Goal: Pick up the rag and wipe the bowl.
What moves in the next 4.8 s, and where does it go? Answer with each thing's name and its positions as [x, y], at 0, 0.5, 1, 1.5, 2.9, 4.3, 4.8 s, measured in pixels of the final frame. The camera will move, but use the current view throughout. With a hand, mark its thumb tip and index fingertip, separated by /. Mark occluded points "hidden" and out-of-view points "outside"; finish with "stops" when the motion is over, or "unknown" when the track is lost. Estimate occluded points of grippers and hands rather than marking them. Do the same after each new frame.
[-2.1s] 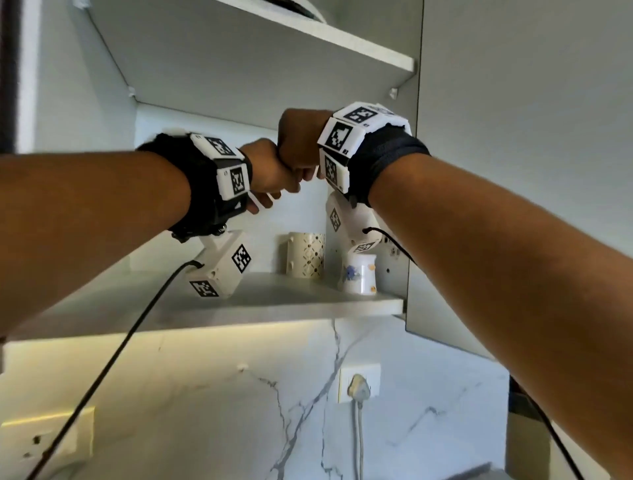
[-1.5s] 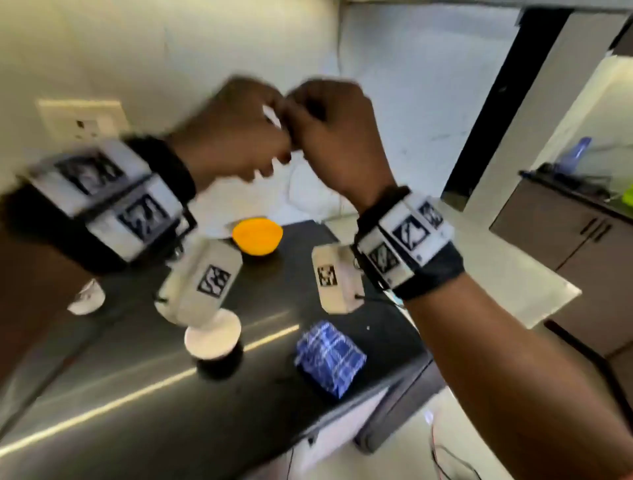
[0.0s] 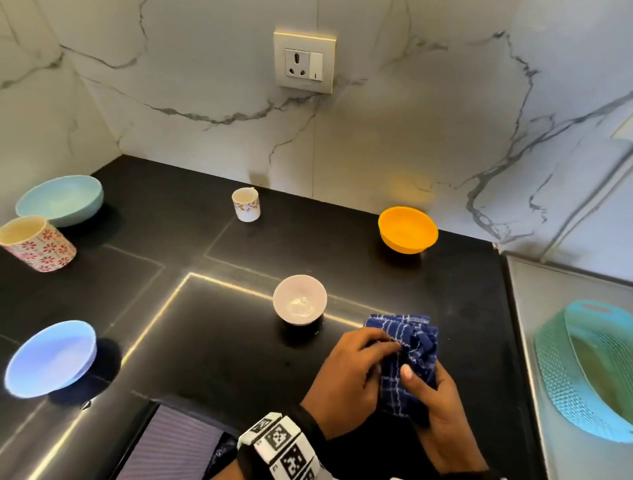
white bowl with rose print: [300, 300] [300, 300] [315, 297] [356, 336] [310, 387] [267, 366] [260, 365]
blue checked rag: [404, 361] [417, 393] [436, 404] [433, 366] [313, 439] [255, 414] [264, 413]
left hand: [378, 367]/[401, 346] [320, 332]/[278, 269] [338, 301]/[309, 274] [380, 345]/[353, 305] [309, 360]/[338, 356] [269, 329]/[299, 352] [263, 328]/[297, 363]
right hand: [392, 380]/[391, 343] [406, 419]/[402, 367] [418, 404]/[432, 374] [436, 399]/[423, 333] [303, 453]/[304, 400] [250, 430]/[240, 398] [256, 442]/[252, 392]

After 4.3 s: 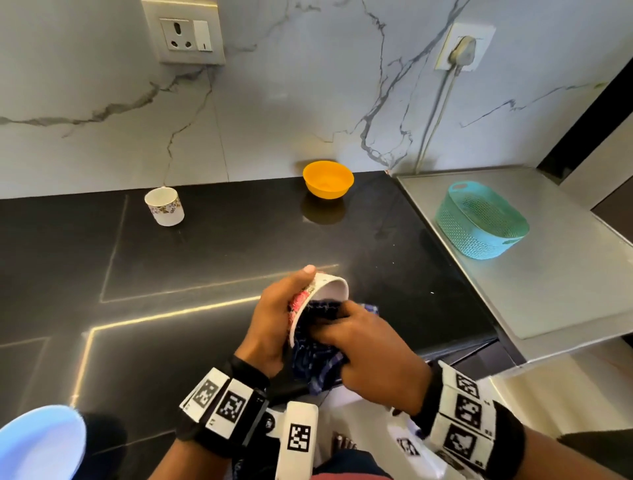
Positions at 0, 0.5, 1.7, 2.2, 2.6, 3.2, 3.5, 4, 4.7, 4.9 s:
white bowl with rose print: [316, 302] [313, 302] [325, 305] [318, 313] [324, 309] [329, 287] [337, 308] [320, 276] stops
blue checked rag: [318, 348] [323, 346] [321, 351] [317, 355] [308, 327] [338, 310] [331, 352] [307, 331] [314, 309] [316, 314]
left hand: [313, 265]/[328, 283] [311, 264]/[335, 289] [317, 274]/[342, 294] [314, 282]/[343, 307] [301, 285]/[337, 301] [322, 255]/[356, 277] [329, 279]/[345, 294] [300, 249]/[332, 270] [308, 246]/[342, 267] [319, 245]/[332, 266]
right hand: [329, 354]/[302, 342] [333, 365]/[307, 334] [334, 359]/[317, 352] [336, 369]/[318, 359] [321, 344]/[298, 318] [331, 328]/[320, 301] [337, 360]/[330, 348] [306, 340]/[294, 297] [308, 298]/[309, 276] [316, 319]/[312, 301]

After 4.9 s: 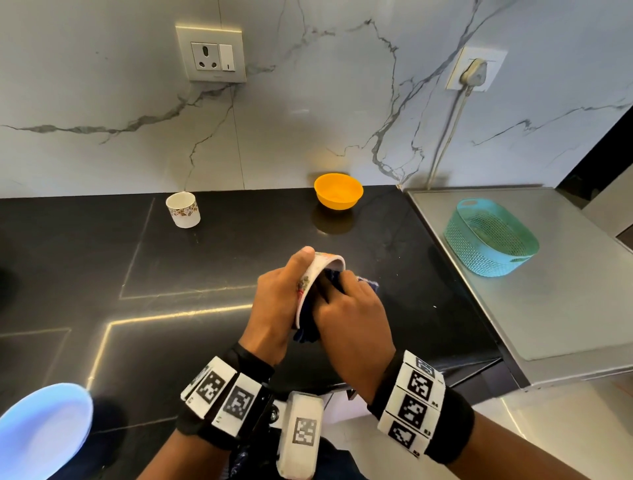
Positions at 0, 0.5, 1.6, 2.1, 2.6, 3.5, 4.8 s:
white bowl with rose print: [316, 280] [302, 293] [311, 301] [308, 307] [324, 318] [311, 320] hidden
blue checked rag: [312, 315] [347, 319] [377, 313] [329, 308] [349, 289] [336, 288] [326, 316]
left hand: [315, 248]/[329, 269] [283, 254]/[315, 267] [283, 277]/[308, 285] [295, 275]/[312, 303] [299, 290]/[310, 322] [274, 282]/[302, 302] [299, 273]/[356, 285]
right hand: [311, 320]/[308, 302] [345, 320]/[333, 296] [380, 312]/[373, 290] [341, 326]/[327, 275] [347, 311]/[336, 268] [343, 313]/[330, 262] [331, 344]/[308, 312]

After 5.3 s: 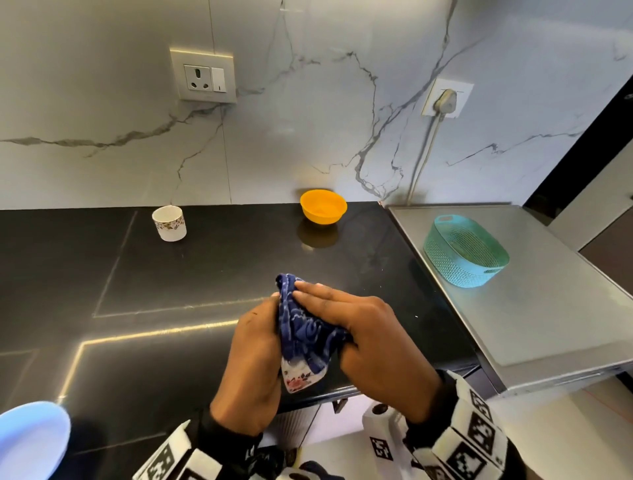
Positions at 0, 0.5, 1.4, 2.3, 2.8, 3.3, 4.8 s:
white bowl with rose print: [302, 368] [293, 314] [295, 322] [276, 313] [276, 311] [295, 326] [271, 328]
blue checked rag: [304, 329] [349, 314] [344, 331] [305, 336] [308, 334] [306, 316] [342, 346]
left hand: [291, 292]/[316, 292] [250, 288]/[280, 285] [263, 278]/[293, 281] [251, 279]/[286, 284] [251, 277]/[281, 278] [272, 283]/[302, 281] [248, 294]/[269, 293]
right hand: [321, 333]/[294, 291] [345, 325]/[347, 284] [341, 340]/[328, 296] [319, 353]/[306, 301] [315, 360]/[309, 305] [325, 329]/[314, 279] [352, 351]/[345, 330]

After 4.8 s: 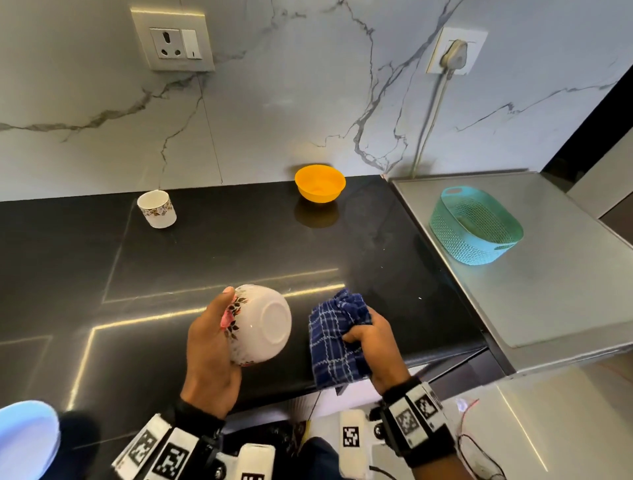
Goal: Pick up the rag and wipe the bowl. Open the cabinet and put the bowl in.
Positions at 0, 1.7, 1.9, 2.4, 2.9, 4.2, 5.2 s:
white bowl with rose print: [256, 324] outside outside outside outside outside hidden
blue checked rag: [337, 336] hidden hidden hidden hidden hidden [362, 312]
left hand: [228, 288]/[253, 286] outside outside outside outside outside [308, 218]/[291, 209]
right hand: [348, 342]/[340, 320] outside outside outside outside outside [352, 213]/[346, 186]

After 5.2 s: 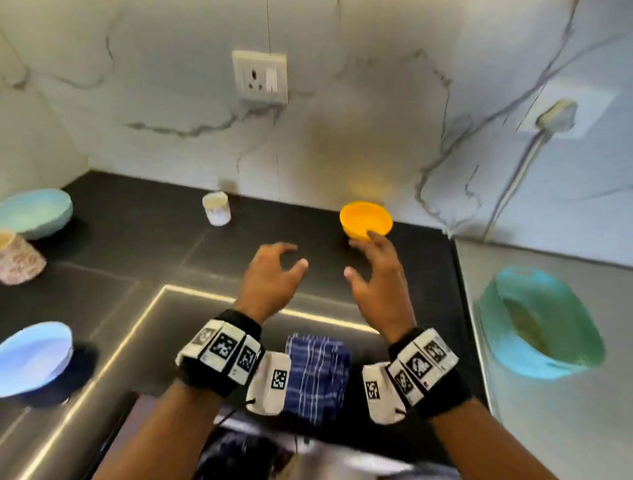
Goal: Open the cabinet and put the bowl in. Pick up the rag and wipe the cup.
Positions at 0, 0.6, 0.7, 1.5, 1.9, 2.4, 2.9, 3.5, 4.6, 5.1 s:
blue checked rag: [316, 376] [313, 389] [310, 389] [180, 327] [176, 280] [230, 235] [233, 228] [34, 293] outside outside
small white cup with floral band: [217, 208] [217, 208] [217, 208] [217, 208] [217, 208] [217, 208] [192, 216] [90, 267] [81, 318] [123, 335]
left hand: [303, 259]/[295, 246] [313, 379]/[311, 370] [308, 379]/[307, 360] [206, 308]/[211, 303] [190, 255]/[200, 264] [228, 226]/[197, 209] [182, 206]/[206, 215] [75, 250]/[124, 261] [67, 295]/[121, 298] [131, 302]/[172, 313]
right hand: [347, 268]/[348, 239] [332, 395]/[322, 360] [327, 389]/[314, 357] [194, 339]/[198, 315] [196, 294]/[202, 274] [232, 254]/[252, 251] [254, 250]/[260, 231] [130, 325]/[106, 271] [113, 367]/[123, 291] [146, 375]/[155, 303]

